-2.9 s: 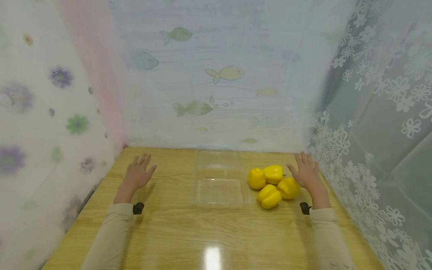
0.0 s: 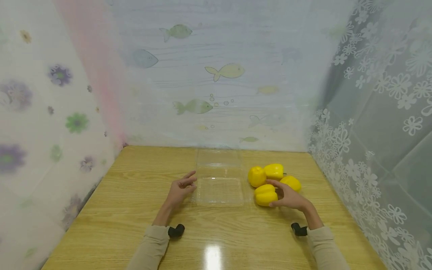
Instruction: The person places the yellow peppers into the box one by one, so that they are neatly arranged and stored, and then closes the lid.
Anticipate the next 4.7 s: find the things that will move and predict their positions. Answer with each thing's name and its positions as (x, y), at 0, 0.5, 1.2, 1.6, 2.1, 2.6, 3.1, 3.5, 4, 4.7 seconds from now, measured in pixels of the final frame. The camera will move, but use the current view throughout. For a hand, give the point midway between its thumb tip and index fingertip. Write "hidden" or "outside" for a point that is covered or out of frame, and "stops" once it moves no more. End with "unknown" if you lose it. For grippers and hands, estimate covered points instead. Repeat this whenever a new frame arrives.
yellow bell pepper: (266, 195) (266, 195) (265, 195) (265, 195) (265, 195) (266, 195) (266, 195) (267, 195) (268, 192) (267, 186)

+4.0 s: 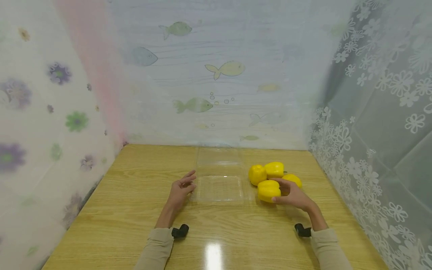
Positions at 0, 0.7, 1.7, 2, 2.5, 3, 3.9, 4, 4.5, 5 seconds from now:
yellow bell pepper: (269, 191) (268, 184) (257, 180) (254, 181) (248, 180) (240, 180) (233, 180) (232, 180) (227, 178) (222, 177)
right hand: (269, 189) (268, 183) (258, 179) (256, 179) (250, 179) (242, 180) (233, 179) (233, 179) (227, 177) (222, 176)

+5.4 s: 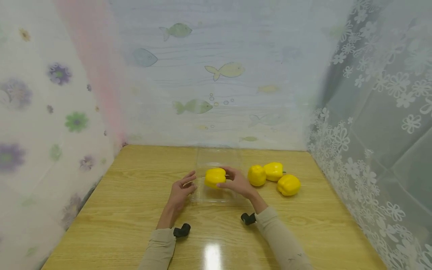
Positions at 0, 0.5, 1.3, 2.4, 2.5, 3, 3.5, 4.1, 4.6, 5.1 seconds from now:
yellow bell pepper: (215, 178) (212, 177) (208, 176) stops
right hand: (216, 176) (211, 175) (208, 174) (209, 175) (209, 175) (209, 175) (210, 175) (210, 173) (219, 161) (233, 158)

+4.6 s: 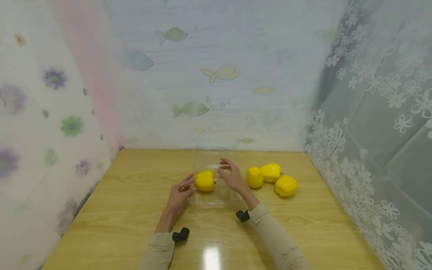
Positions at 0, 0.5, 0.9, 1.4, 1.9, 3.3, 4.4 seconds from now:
right hand: (217, 163) (231, 159) (244, 160) (255, 160) (251, 168) (253, 175) (252, 171)

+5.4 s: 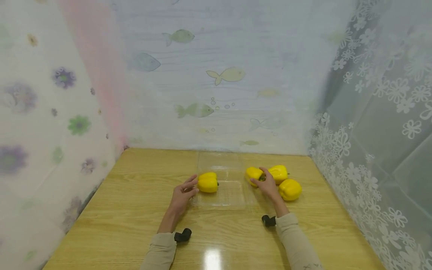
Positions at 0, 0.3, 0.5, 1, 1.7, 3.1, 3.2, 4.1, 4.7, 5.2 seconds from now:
yellow bell pepper: (254, 176) (255, 176) (255, 175) (256, 169) (253, 167) (246, 172) (245, 172) (239, 174) (237, 176) (235, 176)
right hand: (254, 173) (254, 173) (256, 172) (255, 169) (253, 168) (247, 172) (246, 173) (241, 175) (239, 176) (236, 176)

